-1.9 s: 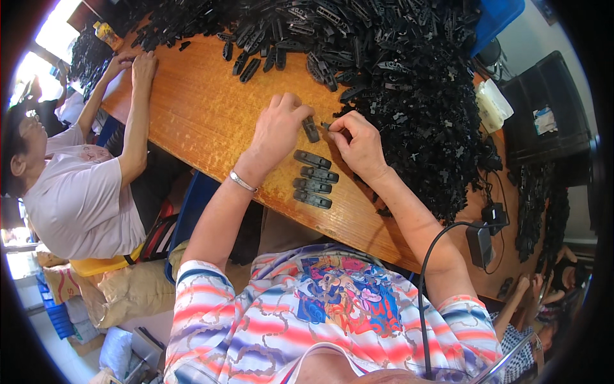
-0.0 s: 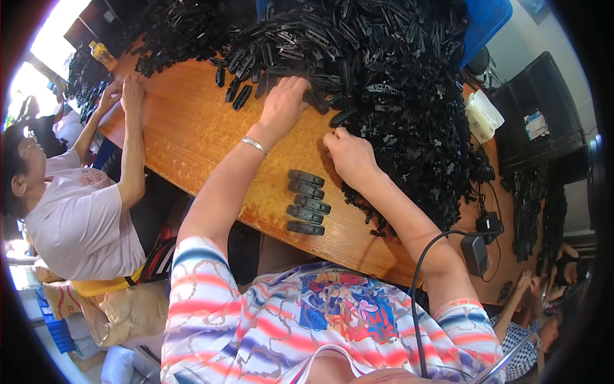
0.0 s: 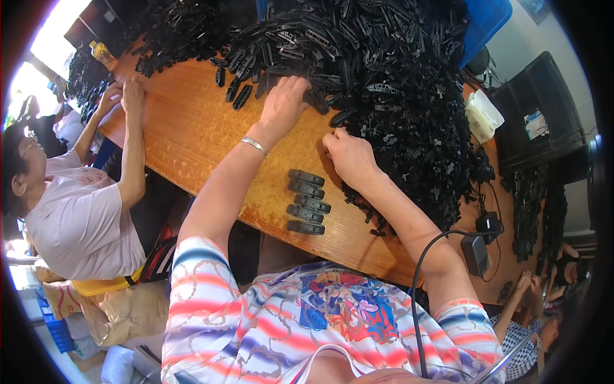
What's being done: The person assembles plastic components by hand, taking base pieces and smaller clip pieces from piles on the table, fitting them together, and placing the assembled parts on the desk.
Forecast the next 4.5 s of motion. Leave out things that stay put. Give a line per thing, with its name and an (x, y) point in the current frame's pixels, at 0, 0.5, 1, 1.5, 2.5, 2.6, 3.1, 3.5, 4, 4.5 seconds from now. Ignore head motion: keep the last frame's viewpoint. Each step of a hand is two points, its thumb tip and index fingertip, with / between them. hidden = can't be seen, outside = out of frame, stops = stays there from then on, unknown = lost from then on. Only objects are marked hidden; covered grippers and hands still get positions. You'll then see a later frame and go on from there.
black plastic base piece: (316, 101) (303, 136) (307, 145) (302, 142) (312, 148) (307, 154) (305, 159) stops
black plastic base piece: hidden (313, 106) (313, 106) (313, 106) (313, 106) (313, 106) (315, 109) (315, 123) (311, 132) (308, 136)
small black plastic clip: hidden (325, 148) (321, 142) (310, 143) hidden hidden hidden hidden hidden hidden
small black plastic clip: hidden hidden hidden hidden hidden hidden hidden (334, 153) (323, 133) (316, 137)
left hand: (306, 104)/(309, 89) (301, 131)/(297, 125) (297, 143)/(302, 129) (300, 146)/(300, 134) (303, 138)/(298, 134) (299, 142)/(294, 137) (308, 114)/(317, 100) (309, 122)/(308, 114) (305, 136)/(301, 130) (302, 140)/(305, 130)
right hand: (334, 152)/(331, 148) (331, 153)/(328, 148) (326, 147)/(327, 139) (315, 144)/(316, 140) (318, 146)/(326, 142) (331, 153)/(336, 149) (340, 177)/(338, 171) (336, 159)/(338, 151) (323, 140)/(334, 136) (319, 141)/(326, 137)

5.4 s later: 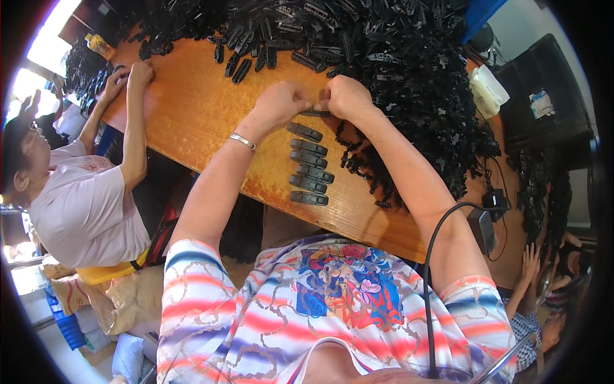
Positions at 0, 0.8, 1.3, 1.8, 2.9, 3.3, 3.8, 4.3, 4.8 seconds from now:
black plastic base piece: hidden (348, 86) (348, 86) (344, 87) (287, 138) (297, 145) (293, 139) (307, 155) (298, 169)
left hand: (307, 104)/(302, 104) (237, 227)/(232, 213) (266, 130)/(268, 124) (336, 97)/(328, 91) (286, 148)/(282, 137) (294, 165)/(292, 148) (289, 146)/(295, 131) (295, 147)/(288, 144) (280, 106)/(272, 95)
right hand: (319, 110)/(331, 103) (243, 198)/(231, 183) (345, 134)/(339, 130) (333, 151)/(330, 141) (303, 138)/(308, 133) (308, 137)/(311, 132) (307, 146)/(309, 142) (304, 152)/(316, 148) (342, 112)/(341, 105)

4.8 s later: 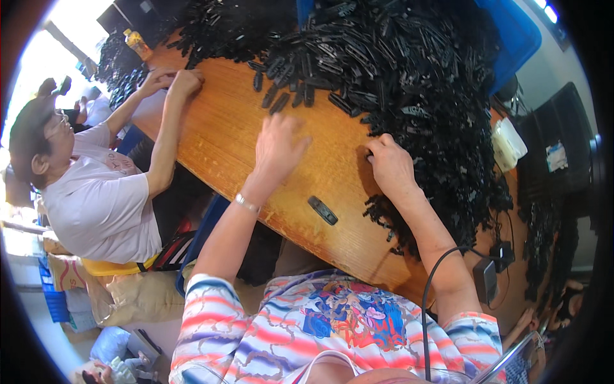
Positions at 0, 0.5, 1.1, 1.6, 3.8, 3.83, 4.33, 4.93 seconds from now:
black plastic base piece: hidden (316, 113) (331, 164) (326, 164) (319, 191) stops
black plastic base piece: hidden hidden (302, 138) (302, 138) (317, 153) (319, 158) (315, 152) (321, 153)
small black plastic clip: hidden (361, 159) (343, 167) (338, 164) hidden hidden hidden hidden
small black plastic clip: hidden hidden hidden hidden (349, 177) (347, 177) (336, 169) (332, 153)
left hand: (311, 147)/(304, 134) (311, 124)/(313, 107) (322, 164)/(323, 152) (319, 171)/(316, 160) (315, 157)/(312, 151) (316, 159)/(313, 153) (312, 147)/(309, 137) (315, 151)/(318, 139)
right hand: (368, 159)/(368, 152) (365, 162)/(363, 157) (347, 171)/(353, 167) (344, 171)/(346, 168) (350, 184)/(358, 177) (348, 185)/(357, 177) (338, 174)/(348, 171) (336, 159)/(342, 156)

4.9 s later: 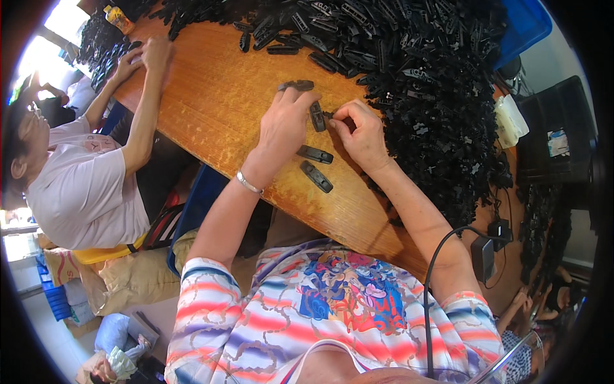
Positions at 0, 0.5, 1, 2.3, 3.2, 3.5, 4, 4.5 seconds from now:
black plastic base piece: (317, 115) (314, 121) (321, 130) (313, 144) stops
black plastic base piece: (296, 86) (296, 86) (296, 86) (329, 115) (325, 121) (331, 123) (319, 138) (319, 138)
black plastic base piece: hidden hidden hidden hidden hidden (325, 63) (329, 82) (332, 101)
small black plastic clip: hidden hidden hidden (349, 120) (326, 117) hidden hidden hidden
left hand: (309, 113)/(313, 101) (311, 125)/(313, 115) (313, 122)/(309, 120) (317, 118)/(315, 105) (319, 116)/(316, 112) (320, 115)/(316, 114) (320, 67)/(329, 53) (331, 102)/(331, 90)
right hand: (333, 122)/(339, 119) (324, 125)/(329, 120) (321, 130)/(335, 125) (347, 128)/(352, 120) (328, 121)/(333, 116) (328, 126)/(340, 122) (377, 127)/(374, 123) (365, 134)/(361, 123)

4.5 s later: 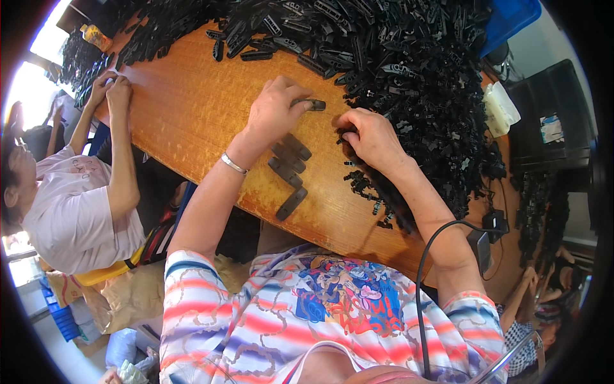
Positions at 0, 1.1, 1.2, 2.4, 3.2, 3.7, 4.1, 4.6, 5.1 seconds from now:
black plastic base piece: (309, 105) (300, 108) (299, 108) (308, 112) (313, 113) (304, 110) (309, 118) (302, 115) (315, 121)
small black plastic clip: (342, 132) (311, 110) (310, 110) (316, 113) (328, 114) (325, 103) (317, 113) (309, 117) hidden
left hand: (307, 106)/(307, 93) (299, 114)/(301, 103) (299, 114)/(301, 103) (305, 118)/(306, 105) (303, 120)/(304, 108) (297, 125)/(290, 118) (302, 114)/(308, 102) (301, 121)/(304, 109) (305, 111)/(300, 109)
right hand: (346, 136)/(340, 124) (318, 116)/(320, 111) (316, 115)/(318, 109) (322, 114)/(323, 110) (326, 118)/(324, 108) (327, 111)/(330, 104) (320, 120)/(327, 115) (314, 121)/(318, 115) (317, 118)/(328, 115)

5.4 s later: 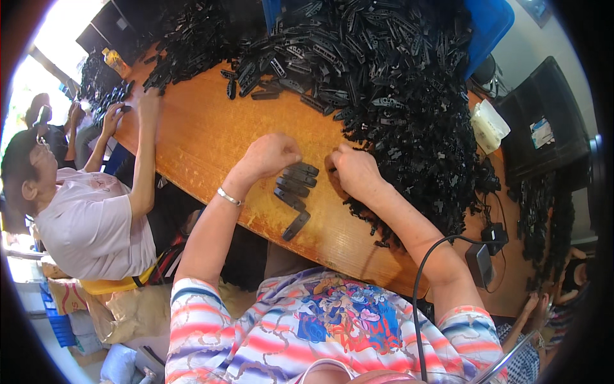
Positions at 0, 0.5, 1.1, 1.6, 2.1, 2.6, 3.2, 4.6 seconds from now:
black plastic base piece: (313, 103) (312, 112) (304, 131) (305, 134) (305, 132) (301, 141) (311, 151) hidden
small black plastic clip: hidden (327, 168) (317, 131) (318, 136) (320, 133) (306, 144) hidden hidden
left hand: (296, 153)/(293, 151) (306, 121)/(304, 113) (299, 138)/(296, 128) (298, 138)/(297, 127) (300, 145)/(299, 137) (301, 149)/(302, 137) (303, 145)/(301, 142) (354, 125)/(363, 109)
right hand: (337, 169)/(337, 167) (326, 174)/(335, 166) (322, 134)/(324, 129) (323, 141)/(324, 136) (324, 141)/(327, 135) (313, 146)/(315, 141) (311, 148)/(321, 143) (344, 185)/(343, 180)

